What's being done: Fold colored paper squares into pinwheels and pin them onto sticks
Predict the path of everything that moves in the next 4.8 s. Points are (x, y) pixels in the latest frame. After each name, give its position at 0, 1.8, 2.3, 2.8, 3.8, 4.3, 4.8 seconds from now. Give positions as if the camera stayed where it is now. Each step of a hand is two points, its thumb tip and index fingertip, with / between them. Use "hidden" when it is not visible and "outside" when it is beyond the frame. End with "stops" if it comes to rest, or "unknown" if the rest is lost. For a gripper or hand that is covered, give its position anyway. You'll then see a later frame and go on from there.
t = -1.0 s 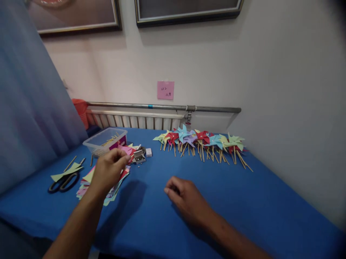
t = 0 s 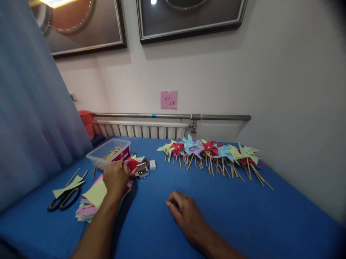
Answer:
left hand: (124, 163)/(124, 165) (173, 181)/(166, 191) (170, 178)/(169, 186) (172, 192)/(172, 189) (170, 178)/(165, 189) (176, 186)/(169, 192) (173, 184)/(167, 189)
right hand: (168, 201)/(170, 208) (175, 191)/(177, 188) (177, 190)/(178, 187) (177, 190)/(178, 188) (175, 192)/(177, 188) stops

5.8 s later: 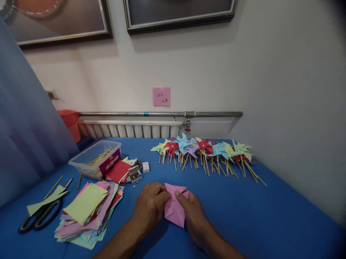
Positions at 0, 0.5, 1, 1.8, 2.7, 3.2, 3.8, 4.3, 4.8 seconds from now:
pink paper pinwheel: (175, 204) (177, 202) (174, 200) (171, 208) (170, 201) (167, 204) (170, 199) (174, 197) (173, 198)
left hand: (165, 195)/(171, 198) (162, 199)/(175, 198) (170, 194)/(164, 201) (164, 203)/(164, 205) (169, 193)/(165, 190) (167, 194)/(163, 191) (166, 187)/(162, 187) (165, 196)/(165, 191) (164, 189)/(164, 197)
right hand: (173, 189)/(171, 192) (173, 195)/(174, 190) (172, 195)/(173, 192) (171, 202)/(174, 200) (167, 196)/(165, 194) (169, 194)/(164, 204) (169, 191)/(168, 194) (172, 188)/(170, 191) (171, 191)/(169, 194)

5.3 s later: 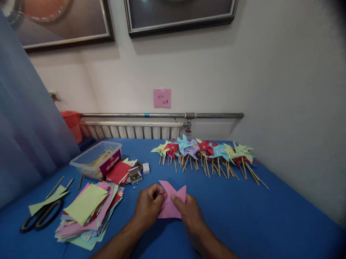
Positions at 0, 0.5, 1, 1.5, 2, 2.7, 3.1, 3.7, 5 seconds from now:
left hand: (165, 193)/(163, 199) (164, 193)/(164, 199) (162, 188)/(159, 200) (159, 185)/(159, 198) (161, 182)/(158, 192) (167, 194)/(164, 201) (163, 194)/(164, 204) (161, 189)/(164, 196) (167, 194)/(167, 201)

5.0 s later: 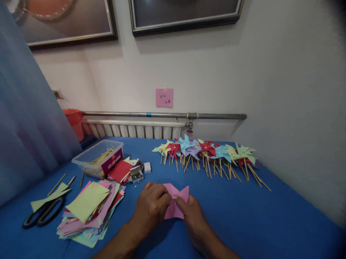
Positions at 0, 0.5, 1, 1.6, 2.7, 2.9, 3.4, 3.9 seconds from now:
pink paper pinwheel: (175, 200) (175, 200) (175, 199) (174, 196) (175, 196) (174, 196) (170, 198) (173, 208)
left hand: (169, 194)/(169, 201) (169, 194)/(169, 202) (170, 194)/(171, 200) (169, 191)/(165, 197) (174, 197)/(167, 199) (176, 197)/(168, 200) (169, 196)/(163, 199) (172, 208)/(164, 208)

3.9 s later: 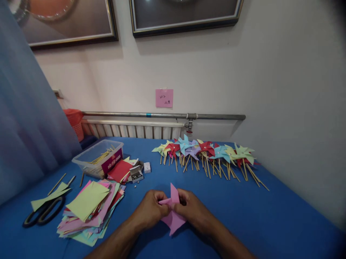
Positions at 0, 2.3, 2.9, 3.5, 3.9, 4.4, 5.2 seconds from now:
pink paper pinwheel: (172, 207) (174, 197) (175, 197) (175, 197) (175, 193) (172, 193) (169, 204)
left hand: (171, 207)/(164, 207) (164, 192)/(169, 197) (169, 194)/(172, 198) (168, 198)/(173, 200) (167, 191)/(165, 188) (173, 194)/(170, 189) (166, 207)/(172, 197)

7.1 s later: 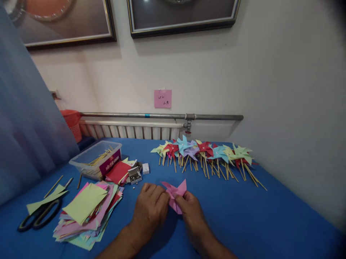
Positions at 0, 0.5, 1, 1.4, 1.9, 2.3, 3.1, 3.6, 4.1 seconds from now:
pink paper pinwheel: (175, 196) (175, 196) (174, 195) (174, 194) (171, 195) (169, 198) stops
left hand: (166, 195)/(168, 202) (169, 196)/(170, 204) (169, 195)/(172, 200) (168, 196)/(172, 200) (168, 193)/(165, 191) stops

